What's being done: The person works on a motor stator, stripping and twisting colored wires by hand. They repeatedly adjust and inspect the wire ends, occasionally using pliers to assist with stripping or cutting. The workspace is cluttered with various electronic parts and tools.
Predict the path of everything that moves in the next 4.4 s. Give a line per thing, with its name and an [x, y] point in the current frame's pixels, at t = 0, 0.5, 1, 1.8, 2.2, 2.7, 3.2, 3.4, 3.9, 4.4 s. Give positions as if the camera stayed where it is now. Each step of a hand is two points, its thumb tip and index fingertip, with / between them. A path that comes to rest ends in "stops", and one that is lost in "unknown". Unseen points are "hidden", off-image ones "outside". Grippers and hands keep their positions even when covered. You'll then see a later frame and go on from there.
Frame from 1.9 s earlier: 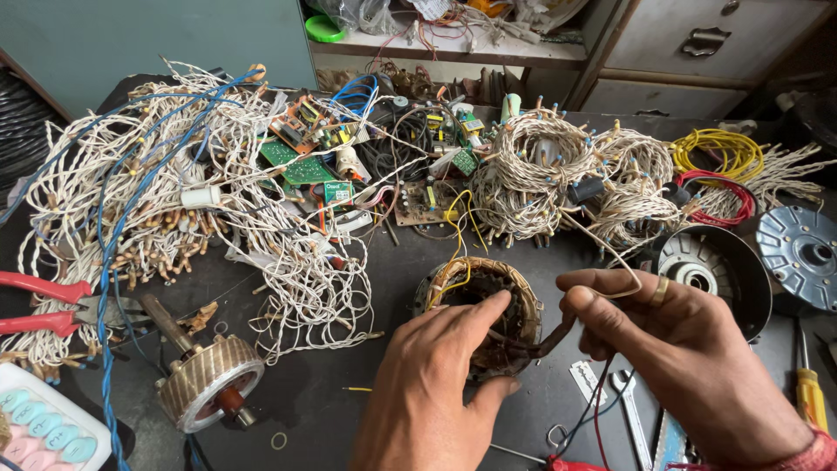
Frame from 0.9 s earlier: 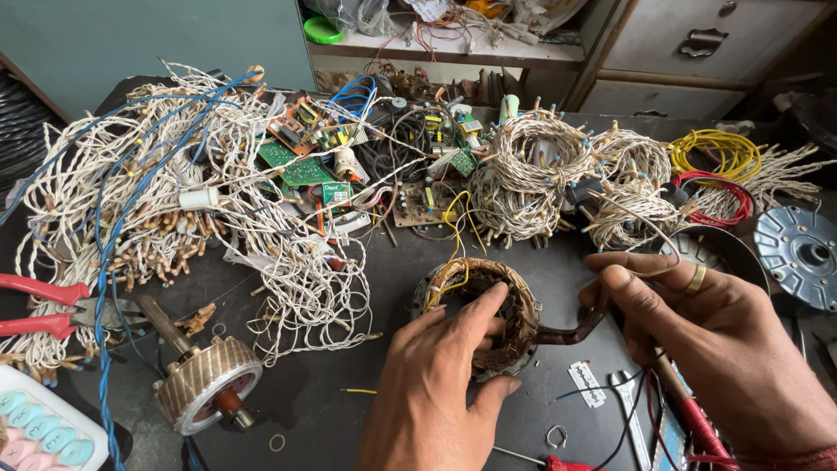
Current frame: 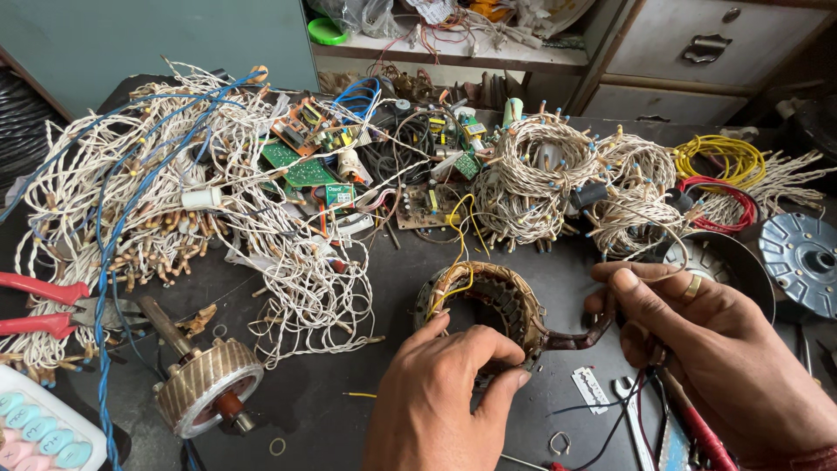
left hand: [516, 380]/[507, 362] [517, 382]/[508, 326] [530, 374]/[511, 339] [524, 376]/[509, 325] [517, 374]/[502, 332] [537, 380]/[510, 305] [551, 370]/[527, 327] [559, 379]/[529, 314] [555, 365]/[542, 341] [555, 391]/[514, 280]
right hand: [627, 280]/[607, 282] [624, 281]/[600, 294] [617, 294]/[596, 296] [612, 294]/[596, 308] [612, 287]/[596, 301] [612, 289]/[589, 294] [617, 287]/[594, 283] [620, 299]/[595, 290] [615, 311]/[604, 302] [611, 321]/[598, 296]

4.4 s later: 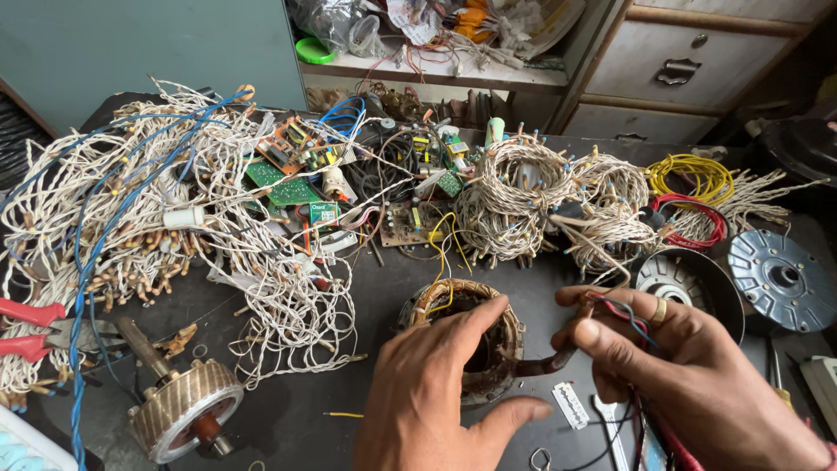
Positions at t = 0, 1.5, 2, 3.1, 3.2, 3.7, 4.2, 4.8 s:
sleeved bundle of colored lead wires: [569, 348] [579, 354] [581, 355] [528, 328] [530, 332] [529, 316] [517, 323] [546, 339]
left hand: [536, 409]/[495, 299] [501, 405]/[492, 406] [509, 408]/[492, 380] [494, 353]/[491, 343] [494, 357]/[493, 346] [510, 381]/[501, 345] [521, 371]/[501, 355] [523, 383]/[514, 367]
right hand: [591, 338]/[579, 312] [600, 303]/[577, 295] [600, 303]/[573, 296] [573, 362]/[567, 364] [539, 370]/[554, 411] [543, 387]/[530, 372] [537, 401]/[527, 381] [574, 336]/[555, 313]

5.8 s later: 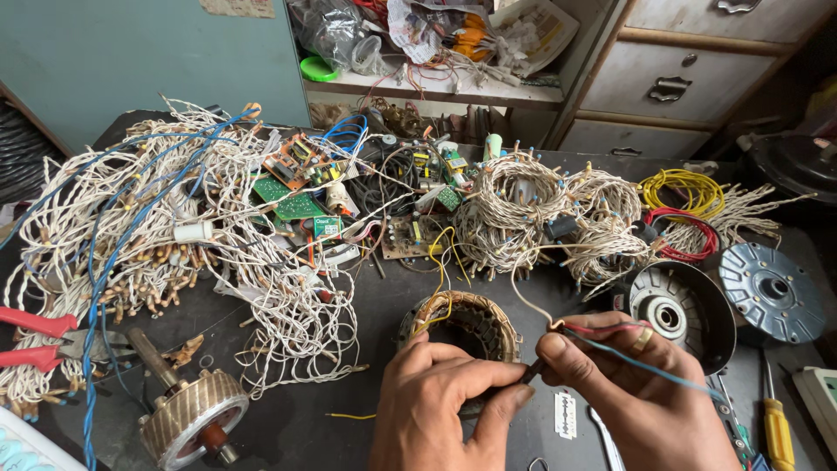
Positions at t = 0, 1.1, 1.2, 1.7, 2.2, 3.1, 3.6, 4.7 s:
left hand: [525, 395]/[517, 372] [515, 404]/[510, 381] [518, 404]/[512, 381] [512, 398]/[507, 371] [518, 398]/[508, 375] [517, 399]/[506, 371] [527, 437]/[499, 346] [513, 420]/[495, 347]
right hand: [560, 350]/[565, 331] [553, 347]/[553, 342] [563, 347]/[558, 348] [594, 326]/[562, 343] [623, 307]/[560, 353] [583, 345]/[547, 333] [584, 332]/[550, 330] [589, 324]/[558, 324]

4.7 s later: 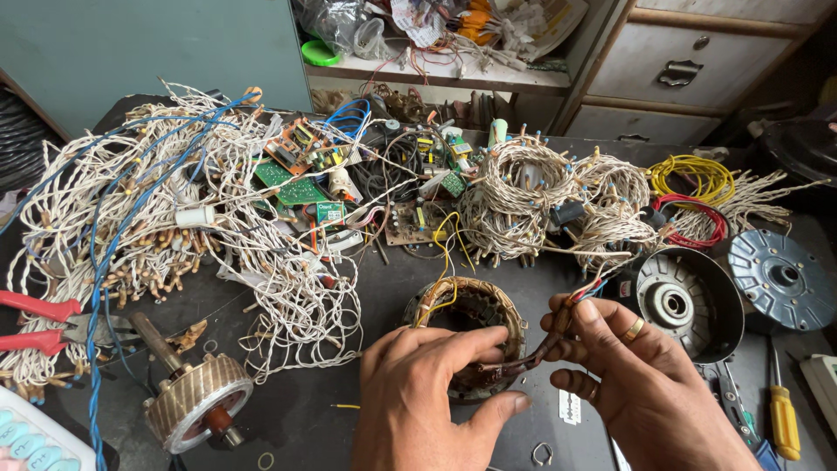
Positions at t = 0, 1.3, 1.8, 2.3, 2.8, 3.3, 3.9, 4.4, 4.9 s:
sleeved bundle of colored lead wires: [552, 338] [577, 335] [551, 338] [481, 304] [438, 333] [434, 385] [413, 366] [387, 347] [404, 334]
left hand: [517, 406]/[500, 333] [501, 415]/[479, 332] [535, 395]/[515, 331] [488, 362]/[478, 342] [477, 388]/[464, 362] [484, 445]/[458, 399] [464, 412]/[445, 383] [428, 375]/[413, 353] [460, 358]/[439, 333]
right hand: [596, 310]/[564, 311] [616, 302]/[585, 301] [590, 303]/[559, 289] [542, 367]/[533, 343] [507, 412]/[496, 380] [512, 402]/[502, 380] [526, 369]/[522, 366] [540, 420]/[533, 412] [497, 470]/outside

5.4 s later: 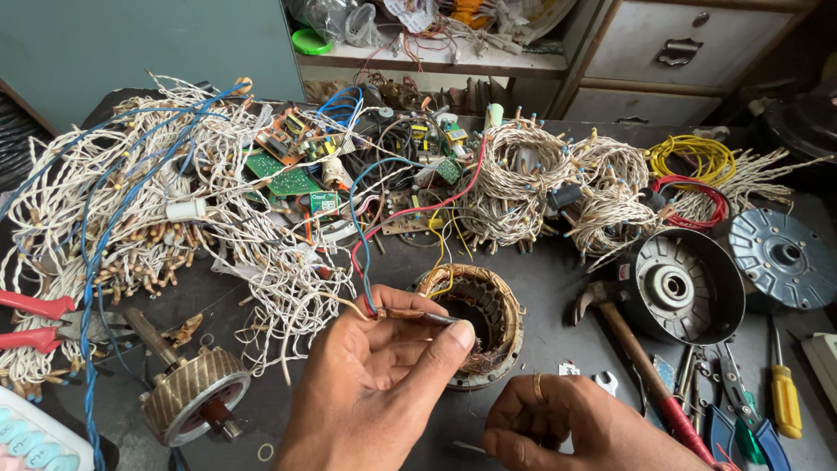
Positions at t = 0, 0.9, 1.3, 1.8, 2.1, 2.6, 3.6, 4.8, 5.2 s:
sleeved bundle of colored lead wires: [403, 314] [413, 334] [403, 327] [392, 321] [391, 314] [389, 316] [386, 315] [381, 314] [379, 321]
left hand: [458, 333]/[439, 309] [469, 366]/[451, 346] [453, 357]/[437, 336] [437, 352]/[421, 326] [439, 341]/[424, 316] [436, 333]/[412, 306] [435, 329]/[411, 309] [426, 323]/[399, 308] [425, 330]/[403, 317]
right hand: [483, 449]/[494, 455] [495, 350]/[476, 343] [534, 316]/[529, 329] [546, 309]/[528, 319] [522, 332]/[520, 319] [480, 384]/[487, 352] [498, 383]/[503, 360] [561, 403]/[569, 407] [512, 364]/[510, 325]

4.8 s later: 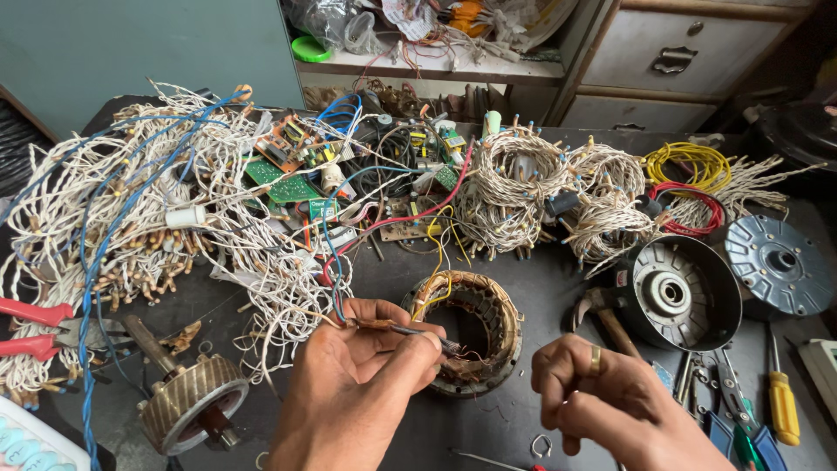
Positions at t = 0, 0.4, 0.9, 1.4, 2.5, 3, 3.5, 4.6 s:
sleeved bundle of colored lead wires: [379, 324] [377, 331] [384, 333] [393, 316] [378, 311] [380, 307] [411, 312] [450, 318]
left hand: [424, 333]/[397, 317] [423, 341]/[401, 327] [429, 363]/[407, 313] [426, 361]/[384, 273] [407, 350]/[356, 272] [406, 347]/[356, 273] [426, 364]/[395, 270] [445, 378]/[433, 276]
right hand: [560, 413]/[568, 417] [511, 374]/[509, 335] [495, 389]/[497, 373] [503, 385]/[508, 368] [578, 413]/[588, 409] [577, 336]/[576, 338] [490, 380]/[478, 351] [494, 369]/[486, 351]

